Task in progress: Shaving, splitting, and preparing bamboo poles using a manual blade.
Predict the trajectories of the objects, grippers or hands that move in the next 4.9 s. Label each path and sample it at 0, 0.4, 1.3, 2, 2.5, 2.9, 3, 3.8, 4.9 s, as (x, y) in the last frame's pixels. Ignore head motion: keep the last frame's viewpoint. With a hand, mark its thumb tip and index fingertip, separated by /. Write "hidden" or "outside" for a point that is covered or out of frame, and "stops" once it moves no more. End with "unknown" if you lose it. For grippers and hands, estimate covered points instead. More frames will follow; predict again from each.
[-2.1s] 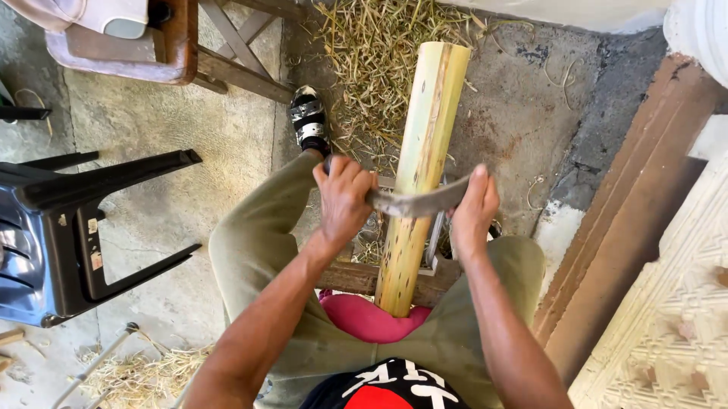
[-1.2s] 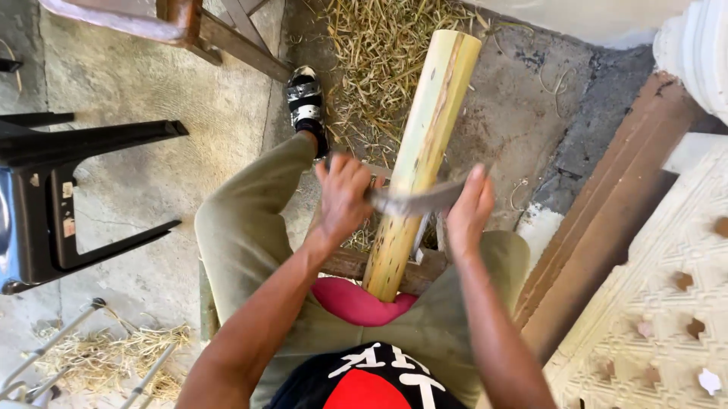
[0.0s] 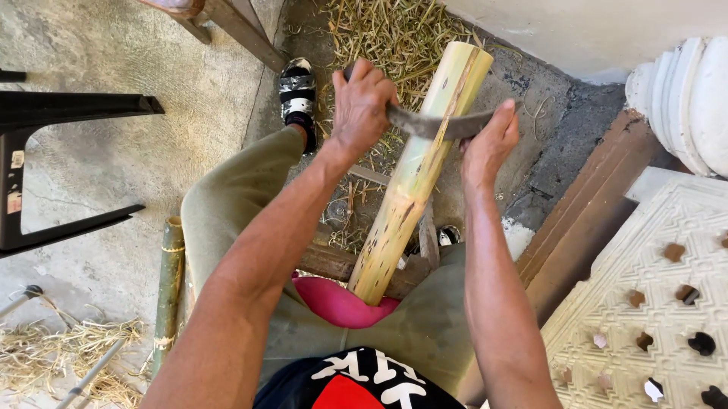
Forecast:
curved sickle knife: (430, 126) (458, 67) (453, 71) (430, 111) (408, 184) (437, 88) (450, 56) (427, 121) (452, 64)
left hand: (400, 96)/(391, 101) (416, 49)/(415, 55) (413, 53)/(411, 54) (394, 88)/(390, 96) (375, 156)/(369, 159) (405, 58)/(398, 68) (415, 23)/(407, 35) (400, 85)/(395, 92) (420, 36)/(416, 43)
right hand: (511, 103)/(490, 114) (546, 31)/(523, 52) (545, 24)/(523, 48) (519, 74)/(493, 90) (482, 159)/(460, 170) (528, 65)/(499, 82) (540, 37)/(509, 55) (513, 102)/(488, 116) (535, 47)/(510, 67)

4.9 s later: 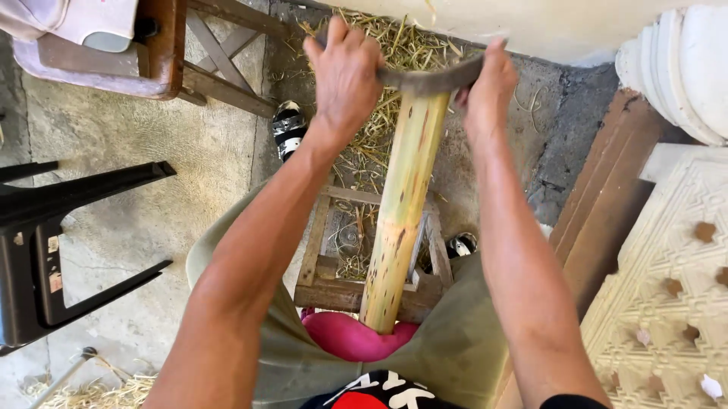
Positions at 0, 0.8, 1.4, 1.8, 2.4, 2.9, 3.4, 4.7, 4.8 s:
curved sickle knife: (415, 82) (426, 71) (401, 181) (413, 52) (302, 197) (280, 227) (291, 270) (366, 290) (375, 288)
pale shaved bamboo pole: (402, 210) (402, 210) (402, 210) (402, 210) (400, 221) (395, 211) (397, 226) (387, 206) (387, 206)
right hand: (496, 48)/(476, 71) (496, 64)/(474, 80) (466, 168)/(445, 179) (499, 51)/(474, 71) (378, 221)/(404, 216) (363, 263)/(398, 250) (378, 304)/(384, 289) (362, 260)/(372, 280) (375, 245)/(382, 265)

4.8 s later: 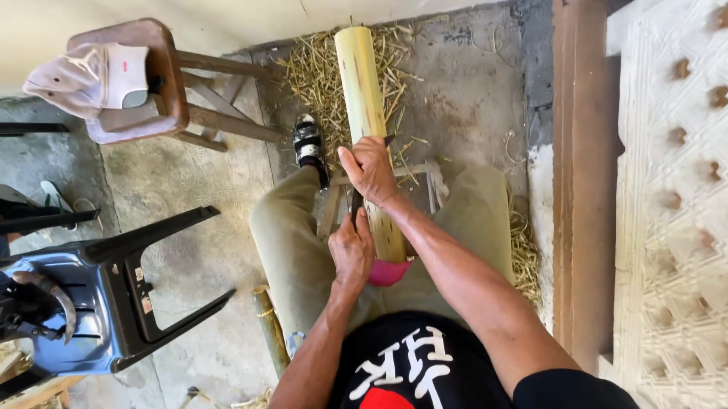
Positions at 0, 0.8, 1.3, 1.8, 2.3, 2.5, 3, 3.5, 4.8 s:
curved sickle knife: (357, 193) (365, 190) (364, 188) (359, 187) (365, 179) (356, 181) (347, 200) (336, 214) (259, 247)
left hand: (362, 211)/(361, 224) (368, 203)/(362, 219) (368, 201)/(362, 217) (362, 209)/(357, 226) (367, 195)/(360, 210) (364, 197)/(355, 218) (350, 223)/(351, 242) (334, 249)/(332, 266) (302, 281)/(297, 290)
right hand: (338, 149)/(354, 171) (351, 141)/(361, 164) (353, 140)/(360, 167) (343, 144)/(352, 168) (357, 132)/(367, 160) (349, 132)/(355, 159) (335, 157)/(347, 184) (350, 177)/(355, 178) (358, 186)/(387, 157)

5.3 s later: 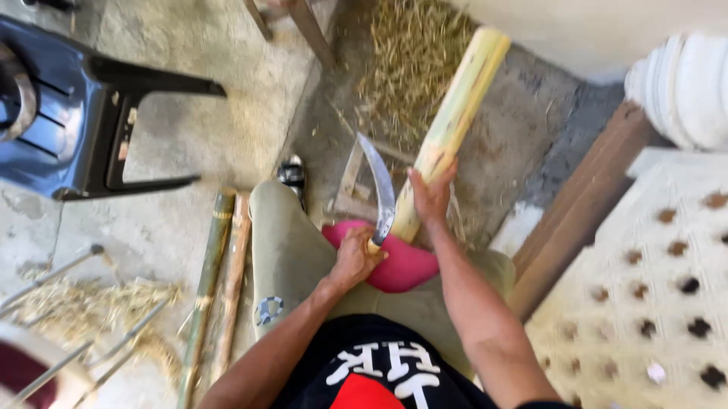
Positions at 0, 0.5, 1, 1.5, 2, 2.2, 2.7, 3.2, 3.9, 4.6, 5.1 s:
curved sickle knife: (384, 195) (409, 218) (413, 234) (408, 234) (394, 218) (395, 208) (389, 169) (443, 261) (396, 307) (415, 306) (415, 306)
pale shaved bamboo pole: (439, 153) (391, 238) (391, 238) (391, 238) (391, 238) (391, 238) (391, 238) (391, 238) (391, 238) (307, 335) outside
round pink cushion: (384, 259) (370, 282) (364, 284) (364, 282) (364, 276) (358, 267) (344, 230) (353, 276) (419, 295) stops
left hand: (387, 249)/(378, 233) (393, 261)/(387, 248) (388, 261)/(383, 247) (394, 261)/(388, 243) (388, 268)/(391, 241) (388, 267)/(390, 242) (395, 267)/(394, 237) (440, 370)/(439, 342) (398, 388)/(401, 366) (340, 358)/(366, 350) unknown
right hand: (413, 169)/(453, 155) (367, 292)/(425, 276) (362, 284)/(428, 278) (363, 282)/(432, 276) (357, 285)/(427, 283) (357, 286)/(421, 292) (391, 331)/(388, 338) (390, 397)/(383, 372) (334, 401)/(324, 393) (336, 390)/(327, 376) outside

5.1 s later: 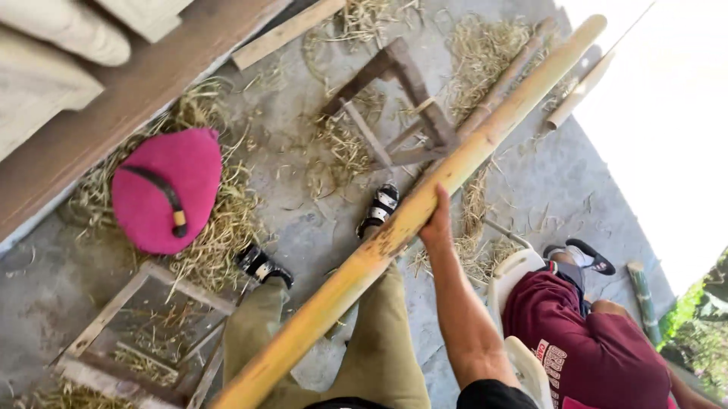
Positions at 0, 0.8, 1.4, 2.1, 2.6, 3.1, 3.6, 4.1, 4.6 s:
pale shaved bamboo pole: (400, 227) (502, 171) (501, 194) (522, 191) hidden hidden hidden hidden hidden
green-brown unshaved bamboo pole: (483, 114) (483, 114) (483, 114) (483, 114) (483, 114) (483, 114) (500, 149) (546, 163) (590, 149)
right hand: (439, 185)/(420, 186) (539, 181)/(529, 183) (456, 244)/(450, 242) (505, 202)/(514, 210) (457, 208)/(461, 210) (405, 195)/(421, 205) (461, 185)/(460, 185) (536, 144)/(527, 149) (567, 161)/(546, 172)

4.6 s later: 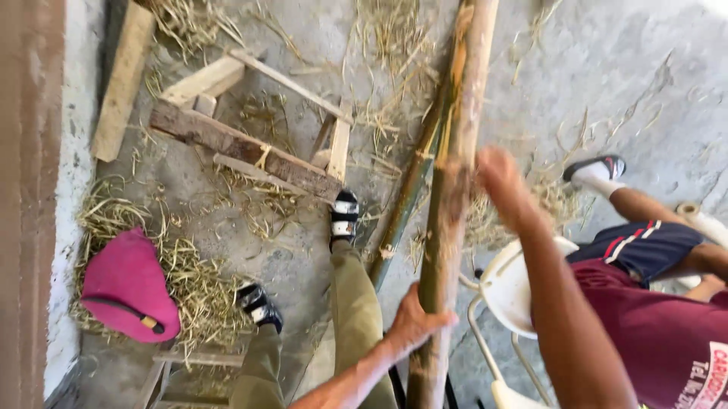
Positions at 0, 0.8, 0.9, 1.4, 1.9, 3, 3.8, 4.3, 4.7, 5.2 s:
green-brown unshaved bamboo pole: (453, 182) (288, 187) (220, 237) (32, 408) (129, 299) (180, 329) (183, 379) (182, 396) outside outside
left hand: (456, 316)/(438, 284) (273, 315)/(288, 269) (196, 379)/(226, 318) outside outside outside outside outside outside outside
right hand: (479, 151)/(472, 158) (264, 362)/(265, 338) (234, 394)/(241, 360) (222, 291)/(231, 276) (225, 178)/(239, 180) (177, 313)/(187, 302) (176, 348)/(188, 339) (173, 384)/(197, 374) outside outside

